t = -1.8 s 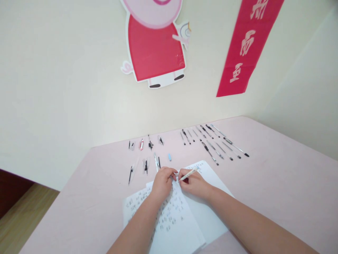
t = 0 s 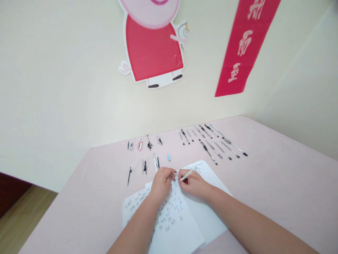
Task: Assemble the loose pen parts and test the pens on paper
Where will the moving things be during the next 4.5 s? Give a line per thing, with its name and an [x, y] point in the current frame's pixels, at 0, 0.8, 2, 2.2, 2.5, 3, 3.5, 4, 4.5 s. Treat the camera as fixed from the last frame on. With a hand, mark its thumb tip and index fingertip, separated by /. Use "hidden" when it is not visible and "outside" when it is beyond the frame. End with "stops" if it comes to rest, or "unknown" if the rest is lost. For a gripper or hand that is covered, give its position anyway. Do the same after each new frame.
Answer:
white gel pen: [189, 174] [189, 173] [192, 171] [191, 171] [191, 171] [195, 168] [198, 163] [202, 159] [199, 160]
light blue pen cap: [168, 157] [168, 157] [168, 157] [168, 157] [168, 157] [169, 157] [173, 156] [178, 163] [180, 165]
left hand: [167, 180]/[177, 174] [167, 180]/[177, 174] [167, 179]/[177, 174] [167, 179]/[177, 173] [167, 178]/[176, 173] [168, 162]/[170, 159] [170, 158]/[171, 158] [176, 167]/[177, 165] [177, 169]/[181, 167]
right hand: [183, 182]/[180, 184] [184, 183]/[181, 184] [185, 181]/[182, 181] [184, 180]/[181, 180] [182, 175]/[179, 176] [184, 169]/[179, 169] [187, 162]/[185, 161] [189, 158]/[188, 163] [188, 159]/[188, 163]

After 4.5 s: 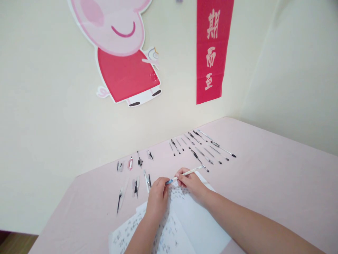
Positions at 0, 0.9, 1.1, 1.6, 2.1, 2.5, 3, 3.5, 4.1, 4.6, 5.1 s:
white gel pen: [187, 173] [183, 172] [182, 173] [177, 173] [167, 175] [168, 178] [184, 163] [191, 162] stops
light blue pen cap: [169, 182] [170, 182] [170, 182] [164, 180] [152, 176] [155, 177] [178, 157] [187, 154] stops
left hand: [167, 186]/[171, 183] [169, 185]/[172, 183] [168, 185]/[172, 182] [165, 181]/[167, 180] [152, 177]/[153, 175] [156, 177]/[156, 174] [164, 181]/[162, 172] [165, 183]/[165, 174] [165, 183]/[165, 174] [166, 184]/[166, 175] [170, 187]/[174, 184]
right hand: [176, 174]/[177, 178] [177, 171]/[174, 179] [177, 171]/[173, 178] [179, 168]/[180, 170] [180, 174]/[179, 174] [181, 179]/[180, 180] [196, 169]/[195, 170] [203, 168]/[198, 168] [202, 167]/[198, 167] [186, 176]/[186, 177] [185, 176]/[184, 177]

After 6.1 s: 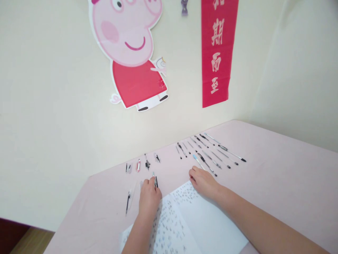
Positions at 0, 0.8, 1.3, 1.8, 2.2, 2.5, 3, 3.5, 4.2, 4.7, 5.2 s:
white pen barrel with grey end: [154, 176] [155, 176] [149, 173] [142, 177] [138, 178] [139, 177] [138, 177] [138, 177] [139, 177] [140, 177] [142, 178]
black ink refill: [157, 182] [157, 182] [157, 182] [157, 182] [159, 178] [166, 175] [168, 175] [169, 175] [167, 172] [162, 175] [162, 177]
left hand: [155, 188]/[155, 179] [155, 182]/[155, 176] [156, 177]/[155, 175] [153, 177]/[152, 179] [152, 176]/[151, 178] [153, 175]/[152, 176] [150, 176]/[149, 175] [149, 177]/[148, 176] [151, 176]/[149, 176] [154, 176]/[152, 176] [157, 177]/[156, 177]
right hand: [192, 178]/[191, 179] [192, 178]/[191, 179] [191, 177]/[190, 179] [160, 191]/[163, 187] [164, 185]/[164, 187] [174, 177]/[173, 179] [181, 177]/[179, 178] [181, 178]/[179, 178] [177, 171]/[177, 171] [172, 177]/[169, 175] [168, 178]/[168, 179]

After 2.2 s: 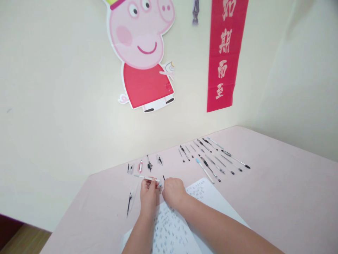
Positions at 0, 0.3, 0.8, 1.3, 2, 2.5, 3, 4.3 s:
black ink refill: [164, 179] [171, 177] [174, 177] [174, 178] [173, 174] [168, 177] [168, 179] hidden
right hand: [167, 188]/[166, 189] [177, 180]/[176, 182] [184, 180]/[183, 181] [184, 181]/[182, 182] [181, 174]/[181, 174] [175, 180]/[173, 177] [171, 181]/[171, 182] [162, 190]/[164, 191]

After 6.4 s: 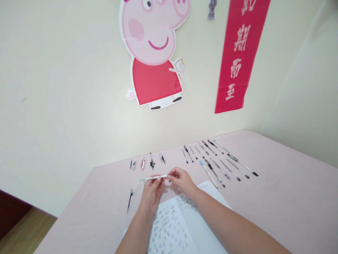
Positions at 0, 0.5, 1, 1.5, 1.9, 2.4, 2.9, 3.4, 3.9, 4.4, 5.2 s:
white pen barrel with grey end: [154, 178] [154, 178] [155, 178] [155, 178] [155, 178] [155, 178] [155, 178] [155, 178] [156, 179] [160, 180] [197, 182]
small pen tip cone: [168, 176] [168, 177] [169, 177] [169, 177] [168, 177] [169, 177] [169, 177] [169, 178] [169, 178] [175, 185] [187, 198]
left hand: [161, 177]/[159, 176] [163, 178]/[160, 177] [163, 178]/[161, 176] [164, 179]/[162, 177] [163, 179]/[161, 177] [164, 178]/[162, 177] [163, 179]/[162, 177] [163, 179]/[162, 177] [164, 179]/[162, 177] [167, 181]/[166, 181] [170, 188]/[173, 184]
right hand: [167, 177]/[169, 177] [168, 177]/[169, 178] [169, 173]/[170, 181] [168, 175]/[170, 183] [167, 177]/[170, 180] [168, 177]/[170, 180] [168, 177]/[170, 180] [168, 176]/[170, 180] [169, 176]/[170, 182] [169, 183]/[167, 183] [185, 190]/[187, 198]

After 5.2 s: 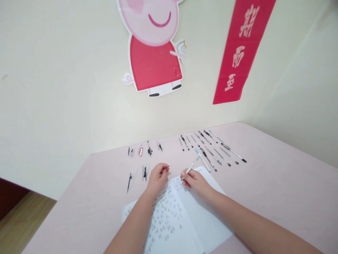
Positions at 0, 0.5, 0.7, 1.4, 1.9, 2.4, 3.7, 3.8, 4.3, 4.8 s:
white pen barrel with grey end: [192, 166] [193, 179] [192, 180] [191, 182] [192, 181] [193, 180] [200, 179] [199, 178] [197, 177] [195, 174]
small pen tip cone: [183, 179] [183, 188] [184, 189] [184, 191] [184, 190] [185, 188] [186, 179] [184, 179] [182, 176] [179, 171]
translucent grey pen cap: hidden hidden [159, 168] [159, 168] [159, 168] [159, 168] [159, 168] [160, 167] [163, 168] [169, 170]
left hand: [167, 172]/[169, 168] [164, 177]/[172, 174] [165, 179]/[174, 179] [167, 184]/[177, 187] [167, 184]/[177, 186] [167, 184]/[177, 187] [157, 171]/[161, 162] [159, 171]/[163, 164] [162, 170]/[166, 168] [167, 173]/[170, 164]
right hand: [181, 173]/[182, 180] [185, 190]/[183, 190] [186, 191]/[183, 192] [187, 192]/[183, 193] [187, 192]/[183, 194] [188, 191]/[184, 193] [188, 178]/[183, 181] [188, 178]/[183, 179] [186, 178]/[186, 177] [190, 172]/[185, 172]

